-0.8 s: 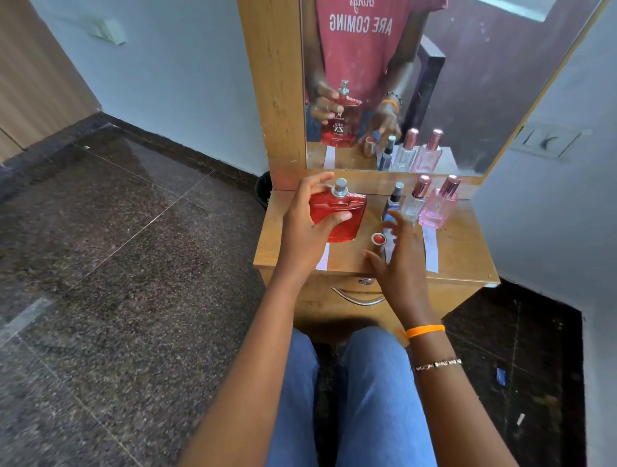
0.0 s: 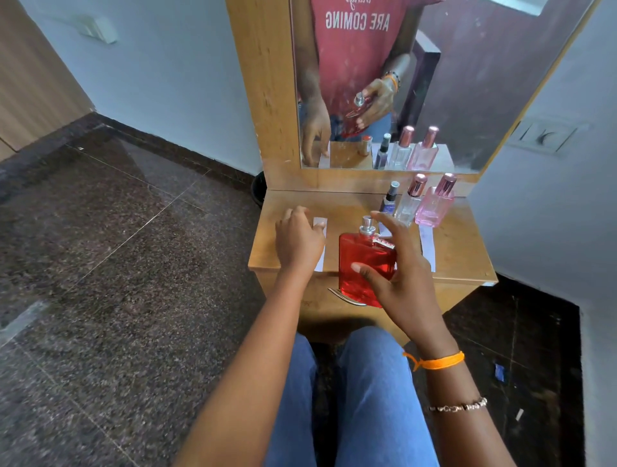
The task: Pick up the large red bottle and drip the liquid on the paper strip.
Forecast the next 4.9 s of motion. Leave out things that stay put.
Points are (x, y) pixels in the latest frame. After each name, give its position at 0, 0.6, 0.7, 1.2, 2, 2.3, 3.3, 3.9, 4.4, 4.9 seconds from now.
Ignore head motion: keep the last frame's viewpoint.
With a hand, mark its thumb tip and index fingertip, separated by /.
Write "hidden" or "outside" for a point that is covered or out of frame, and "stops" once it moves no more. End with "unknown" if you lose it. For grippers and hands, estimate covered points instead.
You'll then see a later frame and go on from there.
large red perfume bottle: (365, 269) (365, 276) (364, 281) (363, 296) (373, 269) (371, 269) (398, 282) (390, 276) (389, 278) (391, 264)
white paper strip: (320, 243) (317, 254) (316, 256) (317, 268) (335, 283) (334, 283) (349, 241) (351, 236) (353, 237) (350, 221)
left hand: (320, 221)/(308, 213) (328, 229)/(315, 221) (329, 231)/(320, 227) (328, 240)/(322, 216) (345, 249)/(337, 223) (342, 249)/(332, 223) (346, 228)/(348, 214) (351, 228)/(349, 225) (354, 227)/(349, 224) (367, 246)/(376, 235)
right hand: (352, 266)/(370, 214) (355, 264)/(366, 221) (358, 266)/(369, 222) (348, 272)/(366, 231) (361, 278)/(359, 232) (361, 278)/(357, 236) (379, 269)/(397, 226) (371, 262)/(389, 224) (371, 265)/(388, 225) (381, 243)/(406, 208)

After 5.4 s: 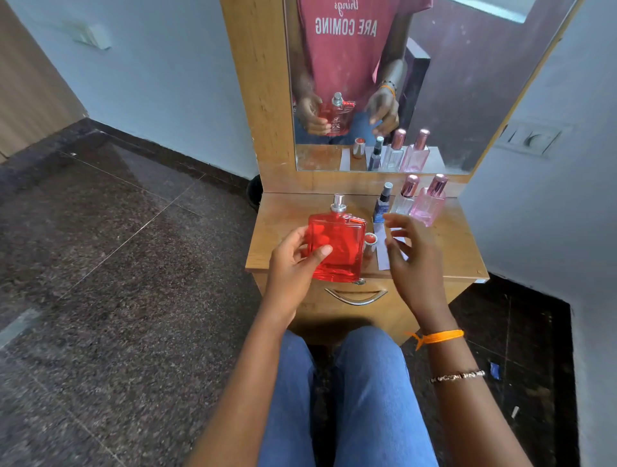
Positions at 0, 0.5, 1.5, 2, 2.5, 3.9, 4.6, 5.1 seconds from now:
large red perfume bottle: (336, 246) (338, 249) (348, 256) (351, 254) (353, 260) (347, 244) (346, 194) (349, 201)
silver bottle cap with red top: (369, 244) (380, 230) (361, 209) (368, 207) (371, 218) (366, 201) (351, 158) (353, 169)
left hand: (331, 246)/(328, 228) (337, 245)/(333, 228) (344, 252)/(340, 231) (347, 249)/(344, 230) (348, 255)/(349, 235) (345, 241)/(340, 219) (346, 258)/(350, 243) (347, 260)/(350, 243)
right hand: (389, 241)/(382, 219) (380, 234)/(378, 213) (366, 210)/(357, 187) (370, 210)/(366, 182) (371, 220)/(368, 199) (359, 239)/(353, 212) (355, 183)/(360, 167) (359, 193)/(364, 177)

